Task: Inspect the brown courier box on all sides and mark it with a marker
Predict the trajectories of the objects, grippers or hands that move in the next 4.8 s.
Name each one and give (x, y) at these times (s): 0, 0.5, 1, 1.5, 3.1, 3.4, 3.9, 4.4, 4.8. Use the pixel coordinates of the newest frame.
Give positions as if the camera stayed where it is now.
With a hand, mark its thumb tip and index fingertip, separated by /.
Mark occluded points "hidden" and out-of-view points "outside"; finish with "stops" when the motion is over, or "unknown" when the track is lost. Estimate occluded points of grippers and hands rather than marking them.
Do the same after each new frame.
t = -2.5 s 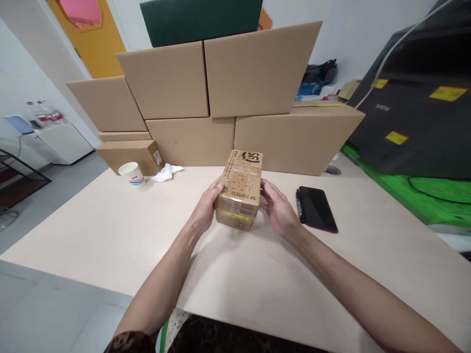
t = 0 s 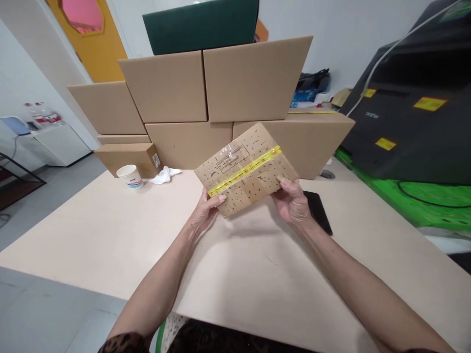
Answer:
brown SF courier box with yellow tape: (247, 171) (252, 178) (243, 184) (238, 189) (241, 196) (241, 188) (244, 201) stops
left hand: (227, 197)/(220, 177) (221, 202)/(217, 187) (216, 196)/(213, 183) (219, 200)/(216, 191) (204, 178)/(216, 182) (210, 186)/(213, 181) (216, 190)/(214, 191) stops
right hand: (278, 180)/(279, 164) (268, 202)/(266, 175) unknown

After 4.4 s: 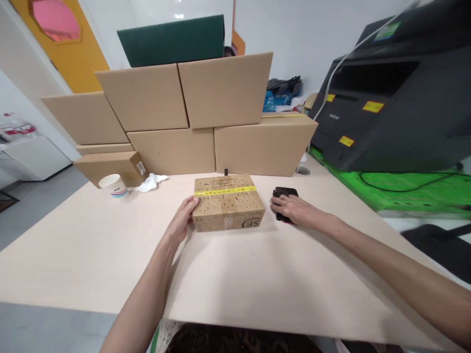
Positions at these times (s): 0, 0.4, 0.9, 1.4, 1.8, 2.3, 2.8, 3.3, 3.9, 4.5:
black marker pen: (276, 203) (278, 206) (298, 180) (263, 184) (243, 185) (267, 188) (269, 235) (260, 240) stops
black smartphone with red edge: (287, 203) (287, 203) (287, 203) (287, 203) (287, 203) (287, 203) (287, 203) (288, 203) (280, 194) (227, 202)
left hand: (200, 196)/(200, 198) (200, 196)/(200, 198) (202, 197)/(201, 199) (201, 198)/(201, 198) (201, 199)/(201, 198) (201, 199)/(201, 198) (200, 198)/(201, 198) (201, 198)/(201, 197) (191, 197)/(187, 190) (232, 222)/(232, 199)
right hand: (280, 211)/(275, 214) (276, 209)/(272, 214) (284, 179)/(292, 185) (247, 183)/(256, 186) (230, 185)/(237, 193) (253, 184)/(256, 189) (272, 225)/(261, 228) (279, 205)/(299, 195) (283, 191)/(291, 190) (240, 201)/(247, 185)

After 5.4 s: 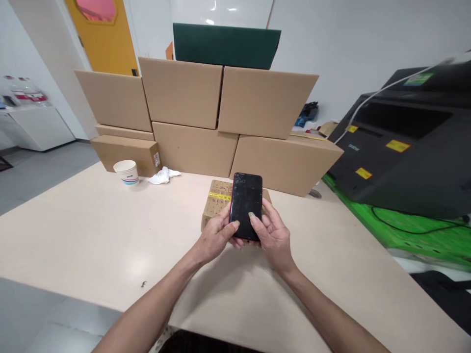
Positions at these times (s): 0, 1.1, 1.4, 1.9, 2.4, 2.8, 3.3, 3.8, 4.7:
brown SF courier box with yellow tape: (227, 207) (227, 207) (227, 207) (227, 207) (227, 207) (227, 207) (227, 207) (241, 196) (242, 197)
black marker pen: (273, 255) (273, 255) (273, 255) (273, 255) (273, 255) (273, 255) (280, 212) hidden hidden
black smartphone with red edge: (247, 206) (302, 209) (297, 219) (299, 220) (296, 217) (300, 219) stops
left hand: (244, 222)/(240, 200) (222, 200)/(219, 191) (219, 199)/(214, 191) (219, 200)/(214, 190) (219, 201)/(213, 190) (208, 195)/(203, 185) (202, 191)/(199, 188) (203, 191)/(203, 183) (205, 194)/(205, 186)
right hand: (251, 214)/(258, 197) (303, 213)/(314, 211) (298, 219)/(310, 220) (299, 224)/(308, 222) (289, 224)/(305, 221) (272, 244)/(278, 250) (273, 211)/(271, 219) (290, 197)/(276, 192) (289, 198)/(277, 193)

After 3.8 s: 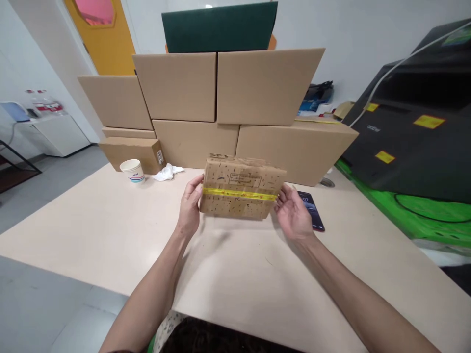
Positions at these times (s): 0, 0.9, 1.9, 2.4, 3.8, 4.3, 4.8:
brown SF courier box with yellow tape: (241, 188) (243, 190) (256, 181) (259, 193) (239, 188) (245, 185) (252, 186)
left hand: (201, 185)/(203, 177) (205, 188)/(206, 180) (240, 222)/(230, 187) (212, 194)/(216, 188) (206, 191)/(203, 178) (215, 190)/(221, 181) (209, 188)/(223, 189)
right hand: (294, 186)/(279, 182) (292, 188)/(280, 184) (295, 191)/(281, 196) (318, 185)/(299, 191) (267, 198)/(271, 207) (283, 190)/(275, 186) (315, 186)/(294, 185)

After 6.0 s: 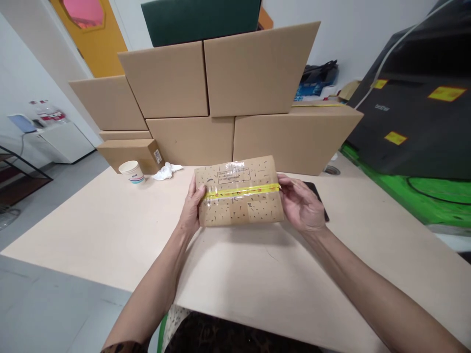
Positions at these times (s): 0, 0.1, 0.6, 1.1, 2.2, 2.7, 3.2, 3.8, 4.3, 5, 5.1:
brown SF courier box with yellow tape: (239, 192) (241, 190) (242, 186) (240, 184) (248, 197) (240, 194) (254, 184) (271, 181) (256, 197) (259, 179) (259, 179)
left hand: (206, 185)/(199, 169) (212, 188)/(201, 170) (222, 203)/(205, 169) (187, 181)/(200, 170) (220, 193)/(206, 175) (210, 193)/(198, 170) (229, 202)/(210, 181) (223, 198)/(223, 187) (234, 205)/(222, 182) (221, 195)/(227, 185) (228, 202)/(228, 185)
right hand: (292, 183)/(285, 182) (293, 184)/(287, 180) (289, 181)/(280, 177) (292, 184)/(277, 183) (290, 185)/(277, 183) (269, 205)/(262, 188) (273, 204)/(264, 190) (289, 193)/(288, 174) (289, 192)/(278, 179) unknown

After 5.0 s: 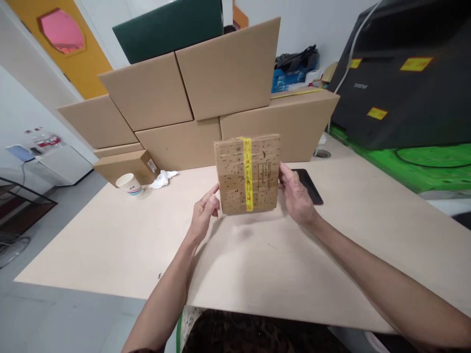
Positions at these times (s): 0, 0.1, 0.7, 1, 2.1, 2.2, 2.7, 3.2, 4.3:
brown SF courier box with yellow tape: (248, 175) (249, 175) (243, 190) (241, 190) (232, 181) (236, 190) (240, 209) stops
black marker pen: (285, 196) (285, 196) (285, 196) (285, 196) (285, 196) (285, 196) (285, 196) hidden (247, 190)
left hand: (213, 195)/(220, 184) (221, 201)/(220, 185) (209, 194)/(215, 182) (212, 196)/(214, 179) (205, 198)/(205, 180) (202, 195)/(208, 188) (203, 192)/(208, 193) (206, 191)/(208, 188) (208, 191)/(212, 191)

